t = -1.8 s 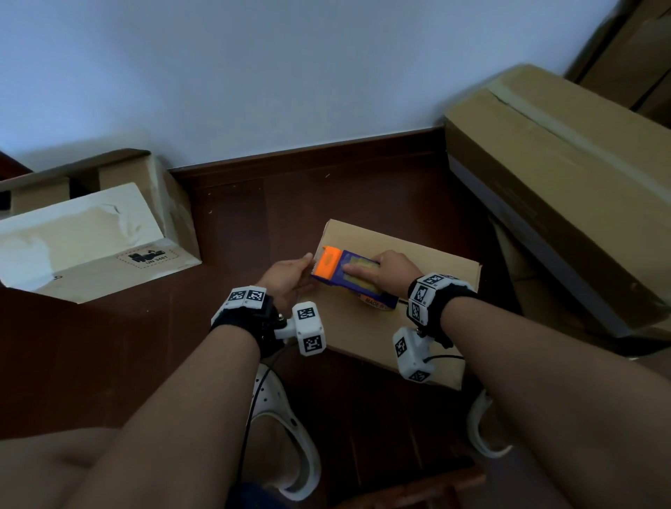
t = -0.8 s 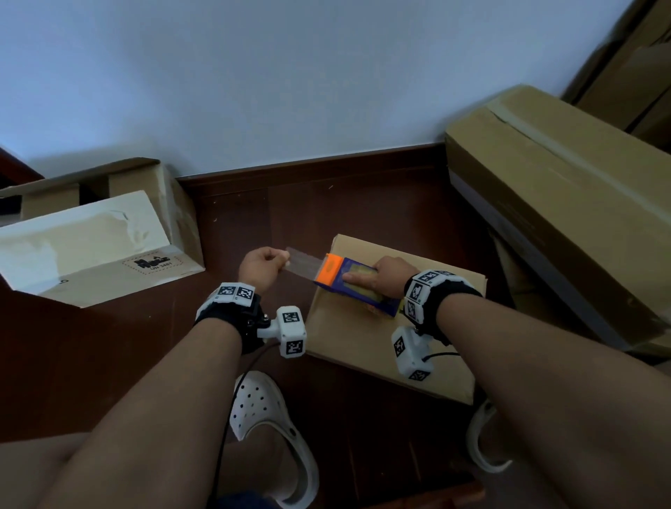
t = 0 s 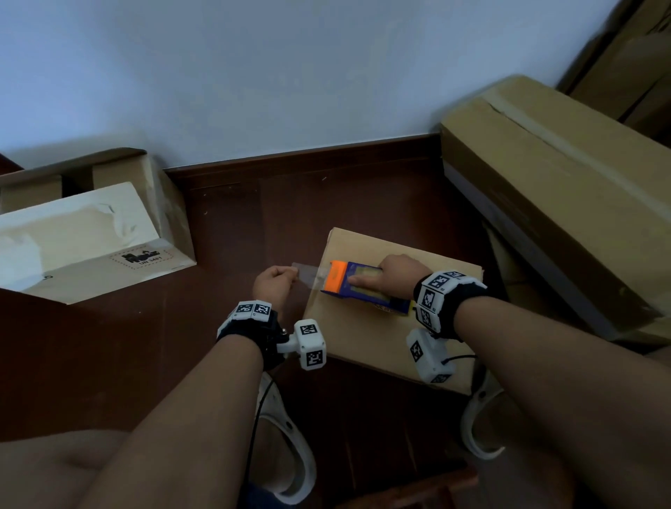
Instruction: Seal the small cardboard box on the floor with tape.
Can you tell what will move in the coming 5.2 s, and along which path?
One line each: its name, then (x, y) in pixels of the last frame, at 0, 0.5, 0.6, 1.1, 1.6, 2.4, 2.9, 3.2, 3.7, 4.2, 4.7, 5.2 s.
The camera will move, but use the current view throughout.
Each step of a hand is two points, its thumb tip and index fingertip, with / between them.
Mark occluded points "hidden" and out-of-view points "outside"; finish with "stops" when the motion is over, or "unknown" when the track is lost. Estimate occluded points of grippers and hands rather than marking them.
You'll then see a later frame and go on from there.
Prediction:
small brown cardboard box: (392, 309) (392, 309) (392, 309) (392, 309) (392, 309) (406, 317) (364, 304) (369, 312) (385, 315) (381, 289) stops
orange and blue tape dispenser: (363, 282) (361, 286) (360, 285) (361, 286) (366, 288) (368, 289) (329, 281) (331, 282) (330, 265) stops
left hand: (294, 271)/(297, 274) (296, 277)/(300, 281) (297, 278)/(300, 282) (314, 280)/(314, 287) (306, 279)/(315, 281) (340, 317)/(340, 278) (297, 314)/(290, 284) (312, 331)/(291, 290) (325, 356)/(329, 320) (311, 337)/(279, 281) (313, 339)/(286, 260) (303, 336)/(293, 255)
right hand: (348, 279)/(384, 290) (347, 282)/(384, 292) (346, 281)/(383, 290) (347, 281)/(384, 291) (352, 280)/(387, 289) (353, 282)/(387, 290) (308, 273)/(342, 272) (322, 262)/(350, 271) (407, 242)/(408, 242) (389, 277)/(393, 232) (403, 285)/(390, 242) (401, 292)/(388, 245)

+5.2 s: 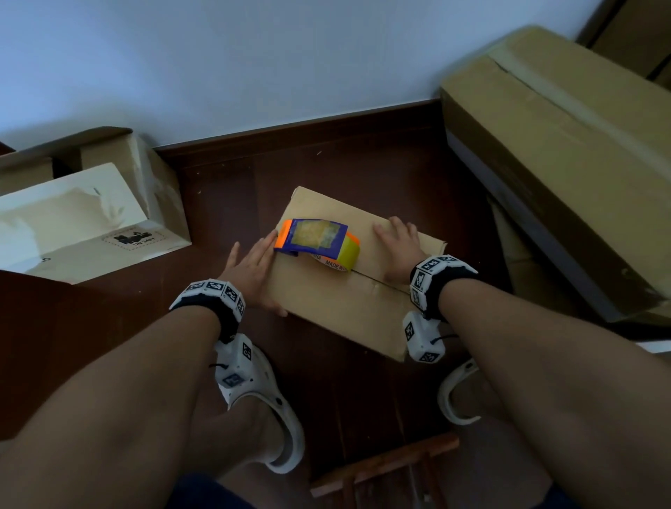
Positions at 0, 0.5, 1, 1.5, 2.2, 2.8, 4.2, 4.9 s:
small brown cardboard box: (353, 273) (350, 271) (350, 271) (349, 273) (350, 272) (304, 237) (299, 231) (300, 225)
orange and blue tape dispenser: (318, 240) (318, 240) (318, 240) (312, 245) (380, 271) (324, 245) (369, 287) (369, 288)
left hand: (289, 316)/(278, 235) (284, 311)/(277, 229) (284, 311)/(279, 231) (282, 311)/(280, 232) (283, 310)/(287, 233) (252, 271)/(282, 209) (340, 303)/(315, 247) (338, 291)/(330, 236)
right hand: (390, 271)/(378, 223) (391, 275)/(369, 228) (356, 209)/(361, 216) (300, 234)/(327, 243) (371, 261)/(397, 271) (315, 228)/(340, 245) (361, 274)/(376, 307) (363, 278)/(374, 314)

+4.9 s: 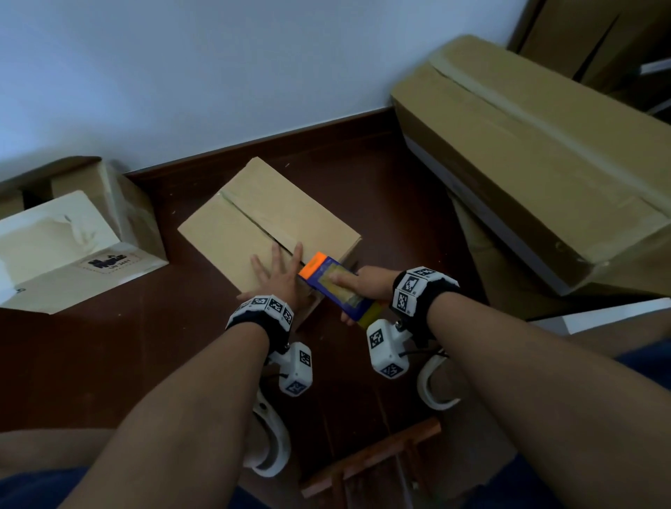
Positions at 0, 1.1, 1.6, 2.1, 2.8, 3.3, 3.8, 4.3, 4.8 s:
small brown cardboard box: (269, 234) (265, 218) (276, 218) (268, 218) (277, 216) stops
orange and blue tape dispenser: (338, 287) (337, 290) (338, 298) (382, 238) (313, 228) (314, 231) (314, 230) (337, 211) (334, 215)
left hand: (311, 294)/(299, 241) (317, 266)/(293, 230) (314, 287)/(301, 237) (295, 266)/(286, 229) (276, 300)/(278, 306) (304, 281)/(294, 247) (272, 225)/(260, 204) (223, 250)/(221, 246) (262, 245)/(221, 249)
right hand: (328, 277)/(343, 310) (328, 271)/(339, 292) (329, 279)/(340, 283) (366, 247)/(380, 266) (310, 250)/(324, 238) (312, 251)/(325, 240) (314, 251)/(326, 239) (326, 228)/(341, 241) (326, 231)/(342, 244)

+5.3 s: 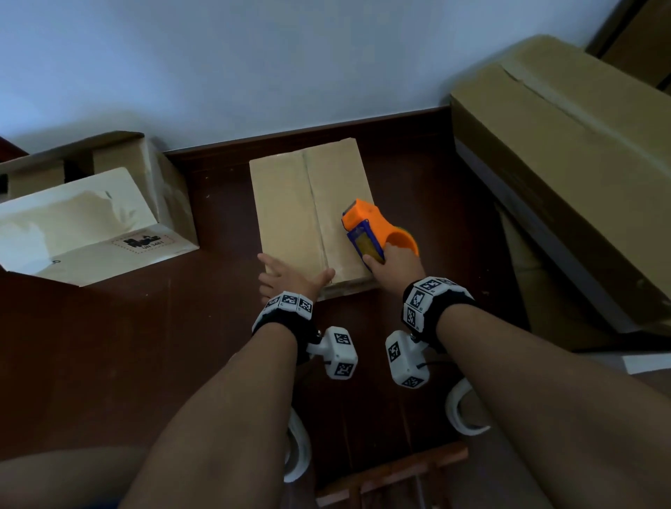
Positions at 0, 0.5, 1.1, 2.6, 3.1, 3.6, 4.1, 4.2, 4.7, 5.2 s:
orange and blue tape dispenser: (374, 233) (333, 207) (339, 208) (343, 303) (350, 312) (326, 311) (324, 303) (323, 301) (319, 296) (320, 295)
left hand: (333, 271)/(259, 257) (332, 269)/(259, 256) (321, 270)/(259, 257) (293, 273)/(298, 277) (255, 289)/(260, 291) (267, 313)/(261, 301) (270, 307)/(262, 297) (270, 308)/(262, 297) (268, 305)/(262, 296) (261, 302)/(261, 291)
right hand: (365, 256)/(382, 264) (332, 231)/(345, 227) (345, 238)/(354, 234) (328, 306)/(364, 305) (335, 316)/(377, 312) (319, 313)/(351, 317) (315, 303)/(346, 306) (314, 301)/(344, 303) (309, 293)/(339, 294) (310, 293)/(339, 293)

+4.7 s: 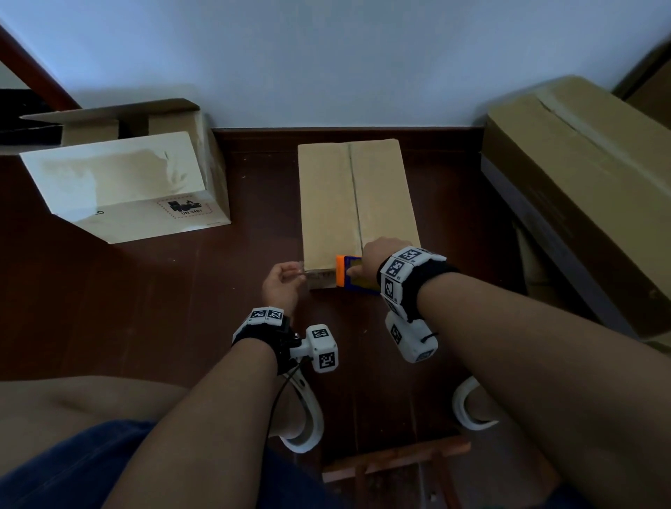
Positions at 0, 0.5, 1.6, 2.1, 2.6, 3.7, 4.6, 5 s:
left hand: (303, 279)/(300, 269) (297, 275)/(298, 265) (322, 270)/(321, 264) (305, 248)/(304, 251) (305, 286)/(296, 271) (273, 267)/(275, 257) (304, 265)/(303, 265) (314, 259)/(308, 277)

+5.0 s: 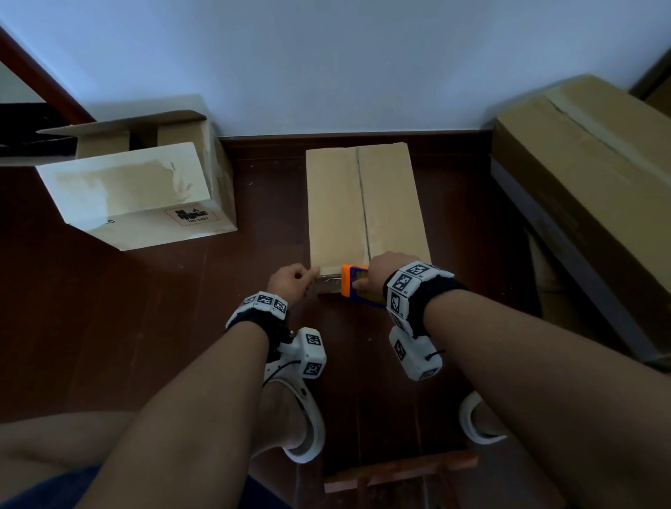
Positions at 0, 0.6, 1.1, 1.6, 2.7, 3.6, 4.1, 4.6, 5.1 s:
orange and blue tape dispenser: (364, 283) (364, 285) (364, 283) (364, 284) (376, 278) (450, 269) (454, 275) (445, 273) (436, 272)
left hand: (316, 267)/(311, 285) (330, 274)/(325, 264) (333, 276)/(328, 265) (305, 262)/(307, 268) (335, 271)/(328, 271) (329, 265)/(322, 265) (330, 268)/(329, 265) (312, 269)/(320, 259) (324, 264)/(322, 248)
right hand: (353, 282)/(382, 287) (356, 283)/(382, 285) (354, 282)/(383, 285) (354, 282)/(384, 288) (364, 279)/(397, 281) (436, 271)/(474, 274) (441, 275)/(479, 282) (433, 273)/(469, 282) (423, 269)/(455, 277)

